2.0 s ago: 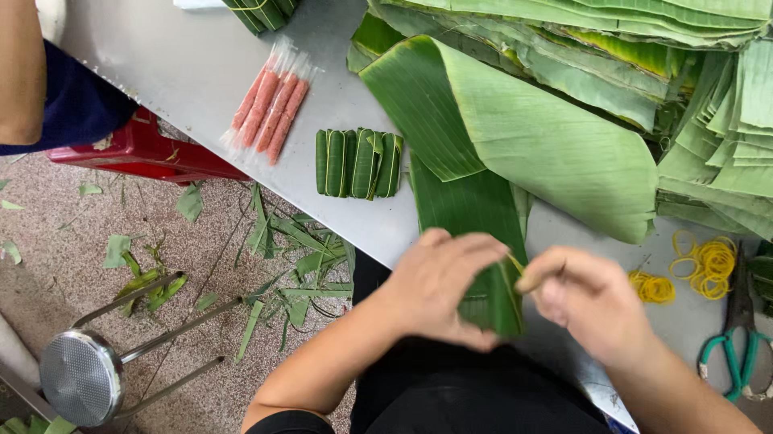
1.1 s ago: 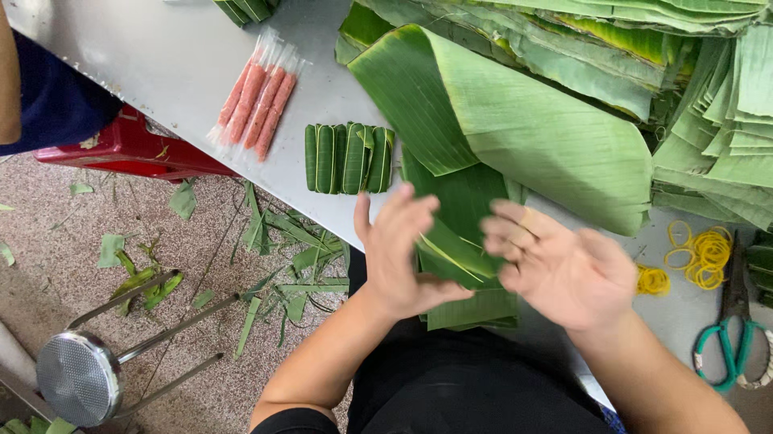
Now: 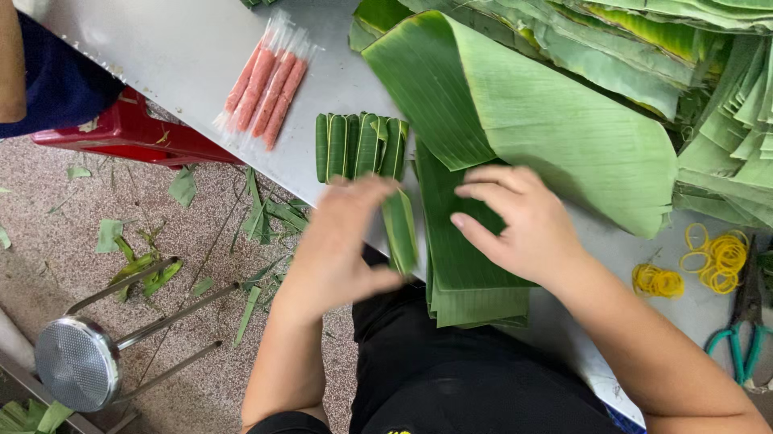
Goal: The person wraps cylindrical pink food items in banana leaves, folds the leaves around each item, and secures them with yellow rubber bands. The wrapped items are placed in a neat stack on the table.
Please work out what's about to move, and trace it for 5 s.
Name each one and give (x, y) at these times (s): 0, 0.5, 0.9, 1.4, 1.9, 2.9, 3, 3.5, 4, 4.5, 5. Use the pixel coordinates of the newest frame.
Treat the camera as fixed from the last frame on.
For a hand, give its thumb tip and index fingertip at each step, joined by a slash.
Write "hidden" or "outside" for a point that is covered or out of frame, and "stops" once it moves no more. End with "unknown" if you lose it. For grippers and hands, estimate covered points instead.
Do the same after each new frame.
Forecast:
banana leaf parcel: (399, 229) (375, 147) stops
large banana leaf: (519, 118) (563, 107) (472, 166) (465, 180) (520, 140) (444, 192) (373, 180) (446, 205) (465, 243) (216, 183) (469, 219)
left hand: (407, 269)/(394, 177) (389, 225)/(378, 169) (403, 223)/(404, 191) (381, 216)/(386, 191) (331, 180)/(334, 158) (395, 206)/(393, 176) (332, 187)/(336, 164) (433, 229)/(436, 215) (439, 230)/(434, 197) (239, 214)/(216, 182) (408, 278)/(416, 214)
right hand: (464, 220)/(468, 196) (514, 224)/(529, 184) (536, 223)/(450, 252) (507, 232)/(496, 235) (620, 218)/(593, 256) (567, 219)/(556, 253) (631, 214)/(606, 262) (483, 270)/(477, 254) (532, 266)/(509, 238) (446, 313)/(452, 246) (487, 278)/(468, 263)

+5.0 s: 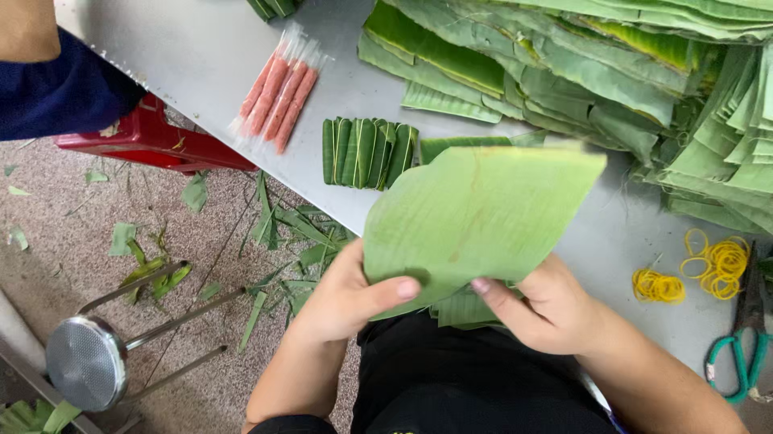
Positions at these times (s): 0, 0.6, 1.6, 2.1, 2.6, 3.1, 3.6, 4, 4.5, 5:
large banana leaf: (471, 221) (225, 186) (476, 188) (476, 211) stops
bunch of long banana leaves: (640, 14) (640, 14) (640, 14) (611, 24) (587, 32) (567, 38) outside (621, 25) stops
torn banana leaf pieces: hidden hidden hidden hidden hidden hidden (169, 114) (448, 200) (473, 281) (474, 278)
left hand: (411, 278)/(420, 217) (192, 193)/(222, 150) (453, 234)/(420, 183) (450, 240)/(448, 201) (361, 47)/(451, 36) (440, 44)/(469, 33) (191, 74)/(187, 54) (445, 221)/(471, 192) (474, 271)/(495, 254) (460, 276)/(458, 262)
right hand: (488, 281)/(469, 266) outside (445, 282)/(438, 242) unknown

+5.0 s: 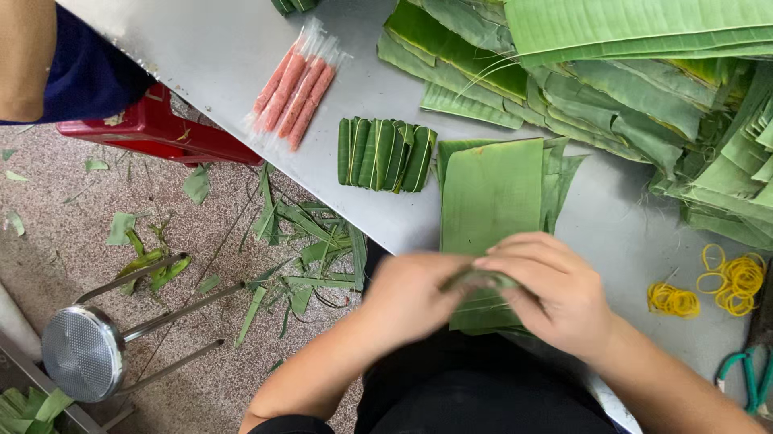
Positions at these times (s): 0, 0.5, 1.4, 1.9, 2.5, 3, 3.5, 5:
torn banana leaf pieces: (481, 283) (479, 232) (479, 232) (484, 228) (485, 224) (474, 204) hidden hidden
pink sausage in plastic wrap: (313, 106) (312, 90) (481, 259) (495, 251) hidden hidden hidden hidden
banana leaf parcel: hidden hidden hidden hidden hidden hidden (481, 247) (492, 199)
left hand: (470, 282)/(468, 267) (318, 106)/(302, 99) (436, 251)/(449, 246) (464, 266)/(458, 251) (470, 251)/(477, 232) (468, 282)/(474, 260) (470, 257)/(470, 241) (492, 216)/(489, 180)
right hand: (500, 282)/(491, 258) (460, 276)/(452, 248) (510, 266)/(514, 276) (499, 267)/(507, 251) (497, 253)/(499, 229) (500, 230)/(490, 202) (498, 271)/(496, 245) (510, 216)/(513, 178)

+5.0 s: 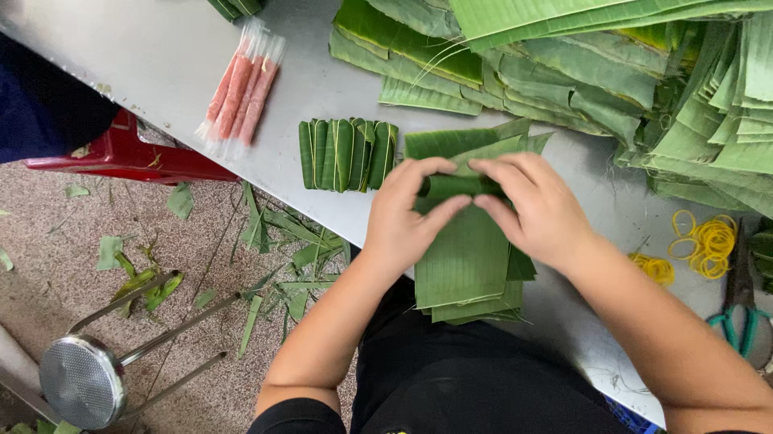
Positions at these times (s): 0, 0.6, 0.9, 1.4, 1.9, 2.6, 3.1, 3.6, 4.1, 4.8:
banana leaf parcel: (459, 186) (465, 243) (481, 266) (490, 311) (473, 266) (519, 292) (525, 298) (481, 259) (407, 206) (494, 241)
yellow rubber band: hidden hidden hidden hidden hidden hidden (557, 257) (479, 262) (452, 249) (506, 261)
left hand: (461, 203)/(454, 167) (469, 264)/(461, 213) (466, 320)/(469, 212) (476, 320)/(499, 264) (485, 324)/(478, 233) (504, 333)/(518, 251) (509, 355)/(513, 243) (477, 311)/(463, 215) (434, 256)/(433, 183) (499, 287)/(481, 196)
right hand: (479, 201)/(478, 163) (479, 289)/(470, 249) (485, 304)/(481, 248) (485, 323)/(470, 297) (505, 288)/(492, 246) (574, 260)/(564, 240) (585, 260)/(589, 253) (509, 335)/(496, 313) (494, 334)/(487, 311) (498, 295)/(489, 235)

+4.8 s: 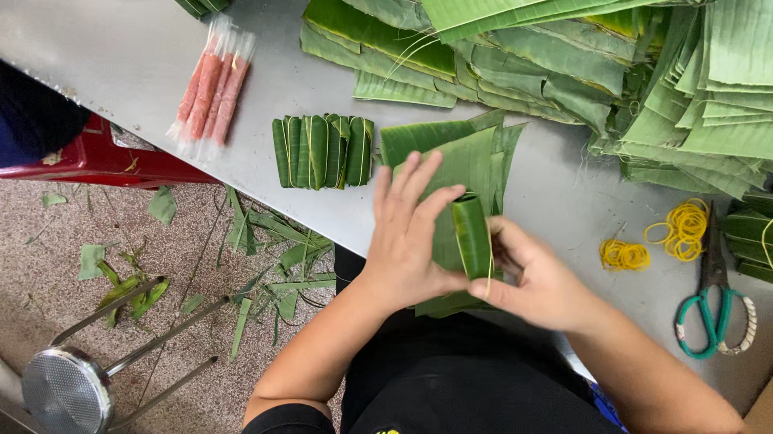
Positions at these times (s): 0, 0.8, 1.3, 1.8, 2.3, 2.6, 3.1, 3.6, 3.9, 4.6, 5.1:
bunch of long banana leaves: (543, 12) (543, 12) (518, 54) (541, 75) (593, 19) (585, 24) (569, 34) stops
banana leaf parcel: (472, 237) (337, 148) (346, 151) stops
torn banana leaf pieces: hidden hidden hidden (414, 98) (105, 141) (263, 181) (481, 220) (470, 287) (458, 260) (449, 221) (449, 221)
pink sausage in plastic wrap: (230, 101) (230, 101) (230, 101) (230, 101) (230, 101) (230, 101) (230, 101) (230, 101) (230, 101) (226, 91) (437, 240)
left hand: (483, 282)/(460, 193) (345, 218)/(351, 153) (380, 126)/(414, 99) (414, 81)/(431, 81) (93, 104)/(131, 62) (237, 202)/(270, 129) (453, 224)/(476, 216) (471, 284)/(481, 276) (451, 266)/(444, 250) (247, 120)/(228, 99) (408, 236)/(421, 228)
right hand: (483, 290)/(472, 231) (516, 59)/(486, 66) (514, 107)/(512, 126) (496, 130)/(482, 122) (659, 25)/(630, 69) unknown

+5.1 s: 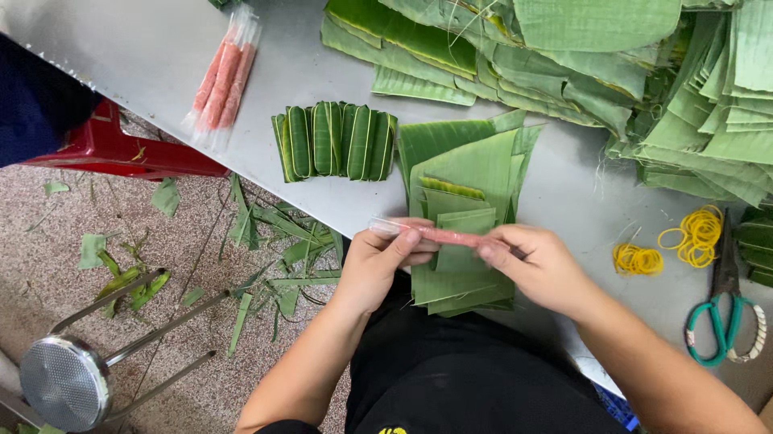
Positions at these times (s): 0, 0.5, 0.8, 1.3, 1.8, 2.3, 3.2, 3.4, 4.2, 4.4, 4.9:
torn banana leaf pieces: (459, 217) (459, 217) (458, 216) (456, 214) (444, 206) hidden hidden hidden hidden hidden hidden
pink sausage in plastic wrap: (449, 237) (459, 244) (466, 236) hidden hidden hidden hidden hidden hidden hidden hidden
banana leaf parcel: hidden hidden hidden hidden hidden (460, 246) (459, 219) (455, 200) (446, 249) (467, 243) (475, 254)
left hand: (416, 233)/(430, 226) (427, 245)/(413, 255) (454, 269)/(449, 238) (452, 252)/(453, 230) (443, 299)/(448, 280) (447, 255)/(446, 244) (446, 237)/(450, 217) (449, 220)/(449, 185) (461, 258)/(448, 230) (470, 278)/(460, 210) (474, 290)/(470, 218)
right hand: (484, 252)/(478, 252) (486, 250)/(508, 262) (474, 266)/(474, 243) (475, 249)/(474, 226) (482, 233)/(465, 206) (474, 265)/(471, 243) (476, 234)/(469, 209) (481, 220)/(468, 195) (471, 284)/(464, 236) (469, 298)/(462, 244) (476, 300)/(467, 246)

